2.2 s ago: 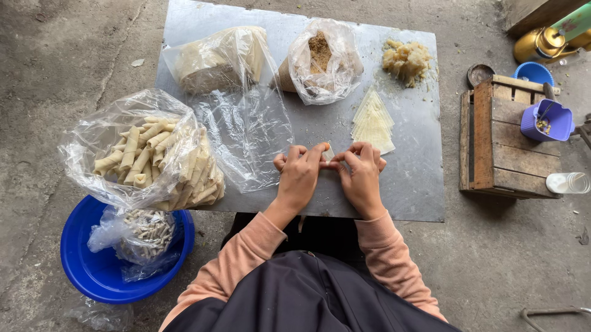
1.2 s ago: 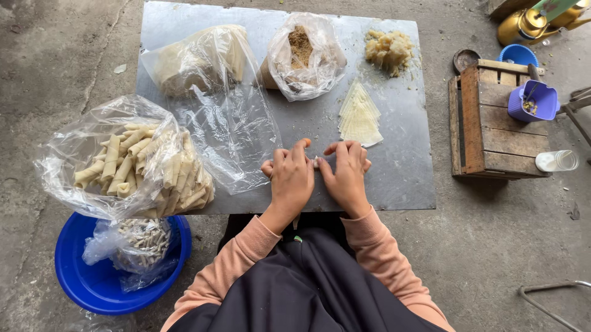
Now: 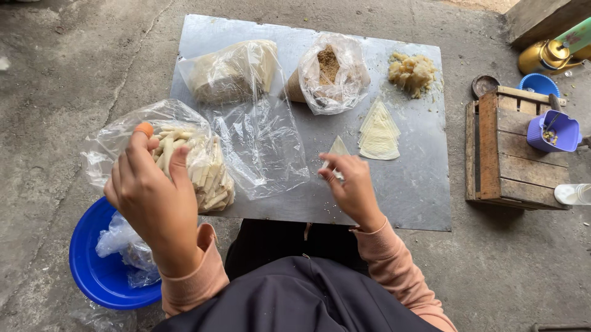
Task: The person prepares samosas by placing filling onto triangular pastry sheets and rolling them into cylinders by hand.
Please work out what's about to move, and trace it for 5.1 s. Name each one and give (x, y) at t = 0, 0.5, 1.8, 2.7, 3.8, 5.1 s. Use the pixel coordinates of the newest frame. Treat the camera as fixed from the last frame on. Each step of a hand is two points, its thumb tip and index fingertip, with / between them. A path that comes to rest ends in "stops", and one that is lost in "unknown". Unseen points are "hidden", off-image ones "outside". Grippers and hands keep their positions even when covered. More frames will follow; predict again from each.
triangular pastry sheet: (338, 155) (337, 168) (337, 168) (337, 168) (333, 165) (333, 162)
small clear plastic spoon: hidden hidden (363, 83) (350, 181) hidden hidden
left hand: (180, 143)/(146, 128) (337, 179)/(325, 150) (319, 175)/(311, 155) (318, 178)/(312, 157) (325, 177)/(323, 156) (325, 176)/(328, 161)
right hand: (320, 172)/(322, 159) (335, 86)/(336, 75) (384, 82)/(379, 77) (370, 186)/(365, 183) (345, 189)/(352, 183) (330, 178)/(333, 174)

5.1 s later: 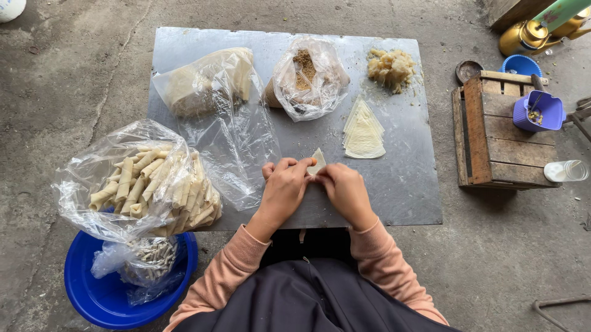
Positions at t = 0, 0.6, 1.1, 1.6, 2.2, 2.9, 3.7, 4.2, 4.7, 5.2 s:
small clear plastic spoon: hidden hidden hidden hidden hidden hidden hidden hidden (311, 70) (345, 103)
left hand: (312, 178)/(314, 162) (312, 174)/(314, 162) (313, 169)/(315, 160) (315, 170)/(318, 159) (316, 172)/(315, 159) (320, 167)/(313, 139) (106, 175)/(82, 166) (310, 181)/(300, 155) (317, 174)/(313, 156) (304, 183)/(298, 162)
right hand: (318, 178)/(320, 175) (321, 173)/(324, 172) (325, 170)/(327, 168) (324, 169)/(326, 165) (324, 171)/(327, 168) (342, 149)/(352, 139) (318, 137)/(330, 117) (301, 84)/(309, 78) (318, 71)/(317, 65) (366, 118)/(364, 108)

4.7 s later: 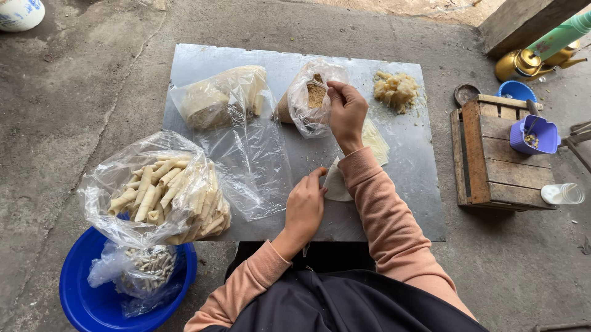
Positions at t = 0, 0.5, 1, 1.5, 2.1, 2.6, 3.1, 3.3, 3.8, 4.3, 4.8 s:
small clear plastic spoon: (322, 87) (355, 120) (352, 192) (354, 202) (333, 93) (350, 101) (355, 195) (355, 205) hidden hidden hidden
left hand: (326, 186)/(322, 169) (313, 195)/(307, 175) (315, 195)/(309, 174) (315, 193)/(309, 173) (316, 196)/(310, 175) (316, 197)/(311, 176) (317, 196)/(311, 175) (318, 196)/(312, 175) (327, 195)/(322, 176) (329, 199)/(327, 176) (328, 202)/(331, 180)
right hand: (330, 89)/(328, 83) (375, 135)/(373, 125) (369, 201)/(365, 192) (383, 212)/(371, 203) (343, 97)/(339, 89) (371, 107)/(368, 100) (377, 206)/(374, 199) (376, 218)/(370, 210) (340, 113)/(349, 98) (349, 208)/(354, 203) (334, 202)/(338, 193)

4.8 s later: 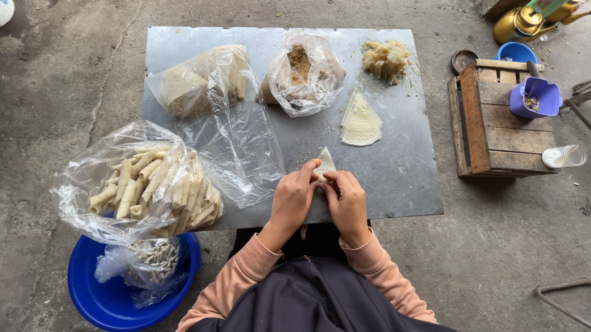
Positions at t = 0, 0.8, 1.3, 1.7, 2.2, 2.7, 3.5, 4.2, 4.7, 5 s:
triangular pastry sheet: (324, 168) (323, 165) (319, 164) (322, 164) (324, 167) (322, 166) (318, 156) hidden hidden hidden
triangular pastry sheet: (360, 124) (360, 124) (360, 124) (360, 124) (360, 124) (360, 124) (360, 124) (356, 122) (324, 159) (324, 159)
left hand: (317, 183)/(317, 160) (315, 180)/(319, 166) (316, 173)/(314, 150) (315, 173)/(320, 162) (317, 174)/(321, 160) (316, 168)/(322, 152) (313, 138)/(304, 115) (155, 162)/(125, 153) (237, 179)/(212, 160) (307, 176)/(297, 151)
right hand: (322, 183)/(325, 173) (321, 188)/(320, 177) (321, 175)/(329, 170) (323, 176)/(325, 174) (325, 179)/(330, 173) (327, 173)/(328, 168) (317, 132)/(329, 129) (348, 141)/(347, 140) (309, 94)/(316, 80) (292, 70)/(292, 67)

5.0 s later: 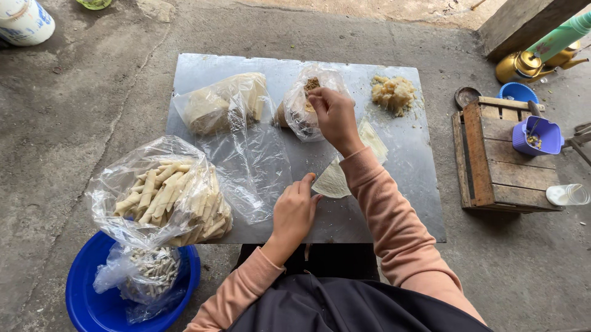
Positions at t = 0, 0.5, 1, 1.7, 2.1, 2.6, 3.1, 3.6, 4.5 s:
small clear plastic spoon: hidden (318, 88) (333, 99) (370, 151) (358, 182) (366, 186) hidden hidden hidden
left hand: (320, 197)/(312, 173) (321, 189)/(313, 169) (323, 191)/(316, 169) (326, 192)/(317, 165) (325, 192)/(316, 168) (325, 189)/(320, 166) (333, 188)/(331, 165) (335, 188)/(336, 167) (333, 184)/(336, 169)
right hand: (311, 98)/(312, 95) (323, 90)/(321, 84) (345, 88)/(339, 87) (402, 152)/(392, 149) (380, 182)/(372, 178) (392, 188)/(387, 186) (350, 116)/(355, 97) (356, 190)/(356, 185) (341, 190)/(337, 185)

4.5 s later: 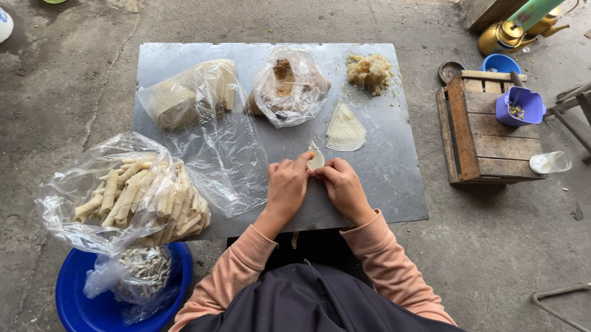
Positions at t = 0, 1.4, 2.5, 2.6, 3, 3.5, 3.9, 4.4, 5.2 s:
triangular pastry sheet: (315, 160) (312, 157) (314, 165) (312, 163) (312, 157) (309, 150) (117, 164) hidden hidden
triangular pastry sheet: (344, 130) (344, 130) (344, 130) (344, 130) (344, 130) (344, 130) (341, 127) (302, 171) (312, 170)
left hand: (310, 170)/(312, 155) (309, 163)/(304, 151) (312, 171)/(303, 153) (312, 170)/(296, 147) (305, 144)/(278, 121) (306, 154)/(299, 131) (121, 175)/(70, 164) (275, 179)/(268, 159) (296, 180)/(292, 157)
right hand: (319, 176)/(315, 171) (316, 166)/(321, 163) (319, 171)/(322, 168) (316, 168)/(323, 165) (307, 135)/(321, 132) (332, 147)/(337, 142) (330, 142)/(334, 141) (302, 170)/(306, 167) (292, 69)/(290, 62)

